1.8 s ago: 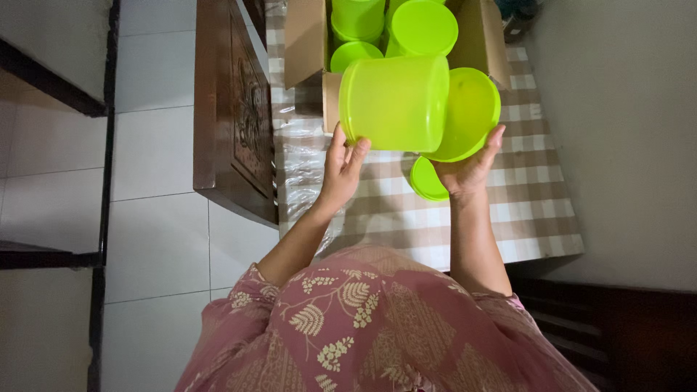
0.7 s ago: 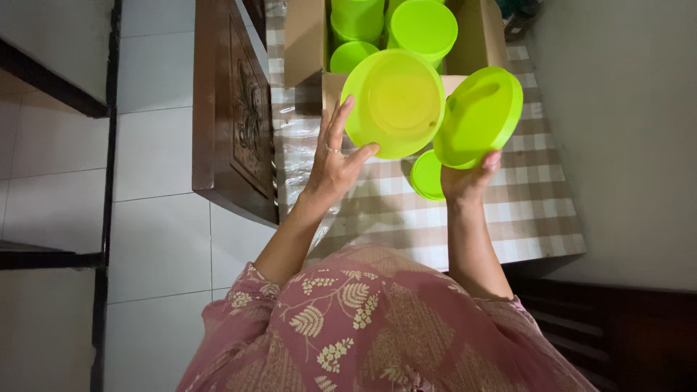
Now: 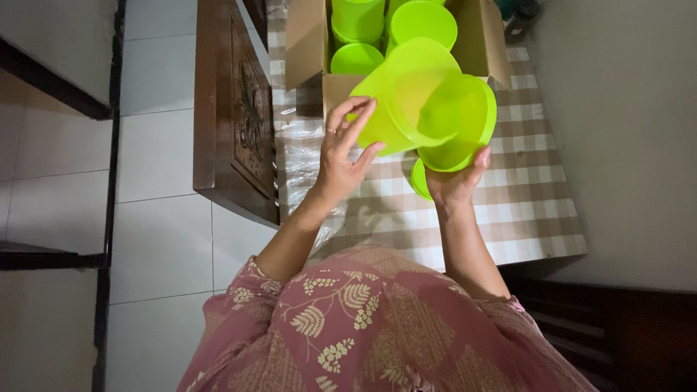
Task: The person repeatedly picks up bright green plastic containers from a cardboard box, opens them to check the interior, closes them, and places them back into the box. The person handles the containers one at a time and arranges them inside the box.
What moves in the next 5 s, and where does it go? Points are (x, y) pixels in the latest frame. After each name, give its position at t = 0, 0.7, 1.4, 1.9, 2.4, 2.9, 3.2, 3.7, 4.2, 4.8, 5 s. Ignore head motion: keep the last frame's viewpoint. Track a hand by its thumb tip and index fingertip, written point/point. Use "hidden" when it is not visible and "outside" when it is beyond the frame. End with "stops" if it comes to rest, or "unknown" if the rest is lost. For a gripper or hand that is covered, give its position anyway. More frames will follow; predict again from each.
translucent green plastic container: (403, 100) (398, 104) (377, 125) (369, 137) (372, 94) (363, 70) (361, 61) (341, 67) (362, 84) (362, 65) (368, 69)
large green container lid: (458, 123) (456, 125) (451, 129) (453, 129) (461, 114) (452, 114) (454, 112) (444, 115) (450, 117) stops
left hand: (385, 144)/(374, 105) (355, 137)/(356, 98) (312, 126)/(348, 106) (302, 119)/(352, 102) (300, 86)/(343, 66) (292, 74)/(333, 52) (294, 78)/(327, 53) (295, 87)/(330, 62) (291, 81)/(332, 57) (298, 94)/(327, 71) (309, 93)/(331, 73)
right hand: (489, 151)/(463, 107) (486, 159)/(458, 108) (468, 171)/(446, 118) (461, 173)/(455, 105) (491, 151)/(464, 100) (497, 146)/(461, 95) (498, 143)/(460, 91) (491, 148)/(451, 95) (490, 152)/(453, 101) (492, 150)/(447, 93) (491, 150)/(451, 93)

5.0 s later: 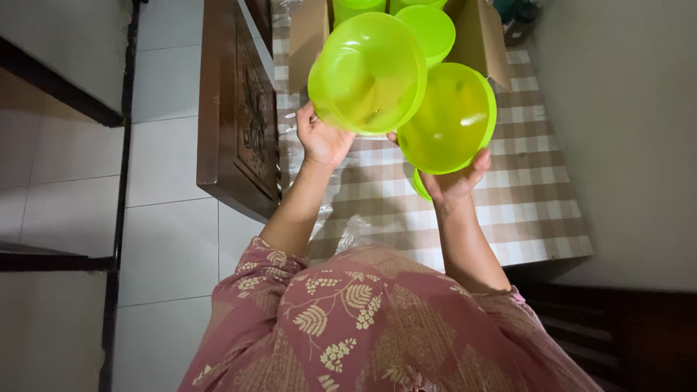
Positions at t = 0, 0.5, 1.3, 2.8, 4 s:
translucent green plastic container: (367, 74) (379, 80) (378, 93) (380, 111) (399, 106)
large green container lid: (448, 119) (461, 113) (460, 115) (457, 106) (487, 106)
left hand: (309, 97)/(331, 78) (334, 109)/(328, 68) (321, 96)/(306, 55) (344, 102)/(323, 54) (335, 108)/(357, 112)
right hand: (489, 152)/(449, 97) (495, 153)/(468, 95) (493, 152)/(468, 99) (506, 117)/(454, 85) (542, 128)/(488, 85)

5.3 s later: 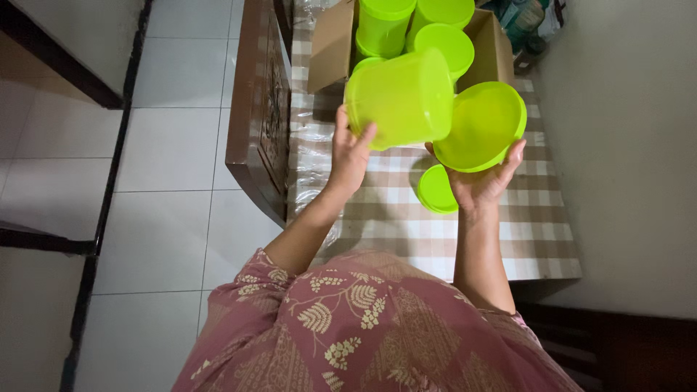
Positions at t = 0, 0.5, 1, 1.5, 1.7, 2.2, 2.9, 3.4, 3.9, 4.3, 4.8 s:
translucent green plastic container: (399, 100) (400, 99) (438, 118) (440, 122) (435, 121) (423, 117) (398, 112) (385, 117) (391, 117) (388, 133) (394, 131)
large green container lid: (480, 127) (480, 128) (481, 131) (471, 132) (464, 132) (467, 132) (482, 131) (429, 131) (439, 124) (433, 140) (438, 138)
left hand: (373, 125)/(361, 102) (394, 147)/(403, 142) (420, 173)/(433, 169) (400, 143)/(380, 97) (407, 156)/(380, 92) (379, 134)/(376, 92) (342, 126)/(370, 115) (356, 134)/(356, 110) (367, 142)/(355, 104) (340, 126)/(371, 103) (371, 153)/(351, 89)
right hand: (527, 146)/(481, 108) (524, 144)/(492, 111) (507, 145)/(483, 112) (504, 149)/(481, 115) (498, 152)/(470, 116) (484, 157)/(472, 120) (468, 175)/(510, 107) (393, 182)/(440, 110) (412, 178)/(462, 103) (410, 193)/(446, 120) (440, 169)/(445, 104)

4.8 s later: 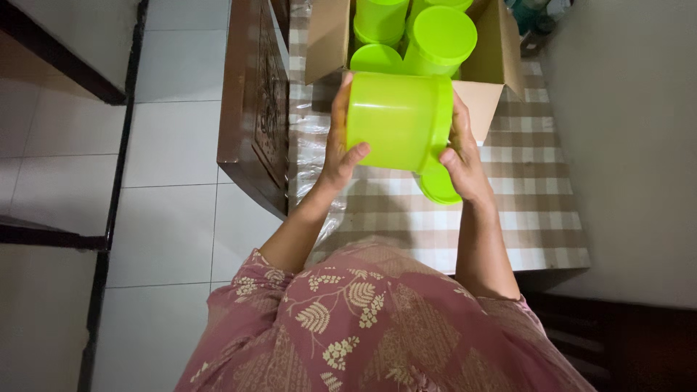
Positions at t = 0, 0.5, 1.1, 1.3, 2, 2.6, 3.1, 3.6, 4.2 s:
translucent green plastic container: (392, 121) (389, 128) (402, 123) (399, 121) (384, 52) (356, 18) (351, 25) (354, 27) (382, 37)
large green container lid: (439, 126) (434, 132) (446, 128) (441, 128) (390, 49) outside (350, 4) (355, 9) (379, 20)
left hand: (369, 144)/(347, 77) (362, 144)/(350, 87) (380, 158)/(356, 92) (378, 157)/(354, 95) (335, 81)/(315, 55) (322, 46)/(312, 15) (324, 59)/(311, 25) (324, 55)/(304, 17) (327, 69)/(318, 23)
right hand: (440, 160)/(447, 90) (427, 179)/(453, 93) (439, 161)/(457, 82) (432, 155)/(451, 80) (418, 90)/(428, 56) (371, 52)/(399, 11) (365, 58)/(394, 7) (368, 59)/(397, 18) (391, 99)/(399, 68)

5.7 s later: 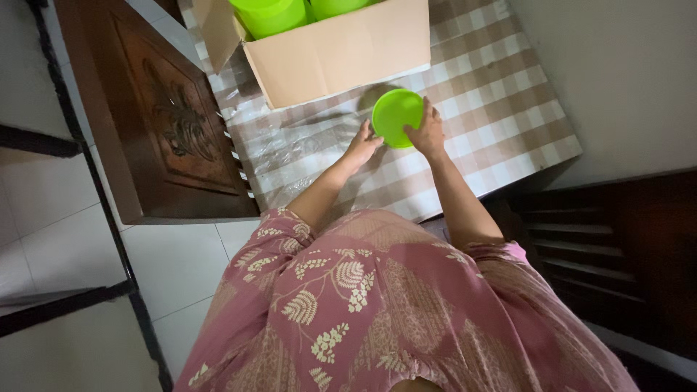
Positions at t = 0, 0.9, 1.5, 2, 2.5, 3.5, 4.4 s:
round green plastic lid: (399, 118) (354, 65) (373, 22) (352, 35) (360, 36) (358, 46) (309, 67)
round green plastic lid: (395, 122) (301, 78) (254, 64) (245, 65) (265, 80) (243, 58) (265, 99)
left hand: (385, 135)/(368, 114) (307, 95)/(307, 88) (252, 93)/(196, 72) (250, 102)/(193, 88) (255, 105)/(248, 107) (233, 92)/(228, 89) (242, 96)/(211, 73)
right hand: (402, 122)/(426, 87) (385, 68)/(389, 45) (388, 56)/(397, 35) (376, 63)/(372, 38) (388, 67)/(386, 61) (381, 80)/(387, 66) (332, 94)/(355, 47)

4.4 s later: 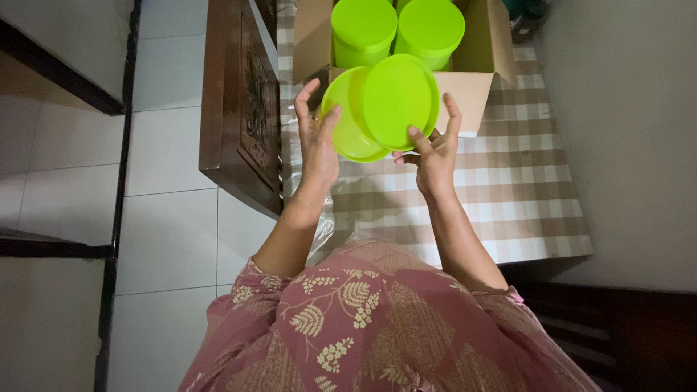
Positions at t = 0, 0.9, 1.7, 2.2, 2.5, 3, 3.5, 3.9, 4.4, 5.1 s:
round green plastic lid: (401, 102) (451, 89) (423, 89) (416, 92) (414, 92) (412, 100) (383, 110) (363, 90) (373, 102) (384, 118)
round green plastic lid: (354, 117) (353, 110) (357, 116) (356, 117) (359, 118) (369, 97) (374, 167) (378, 143) (387, 147) (383, 167)
left hand: (338, 108)/(317, 84) (320, 101)/(318, 74) (336, 110)/(335, 84) (336, 111)/(334, 85) (339, 113)/(336, 86) (347, 116)/(345, 85) (351, 117)/(360, 106) (341, 110)/(339, 90) (355, 123)/(356, 112) (355, 126)/(344, 100)
right hand: (412, 129)/(443, 98) (467, 122)/(446, 129) (440, 117)/(424, 128) (432, 122)/(414, 125) (428, 120)/(415, 120) (413, 130)/(433, 112) (402, 153)/(415, 162) (425, 122)/(427, 106) (403, 136)/(409, 114) (417, 139)/(446, 99)

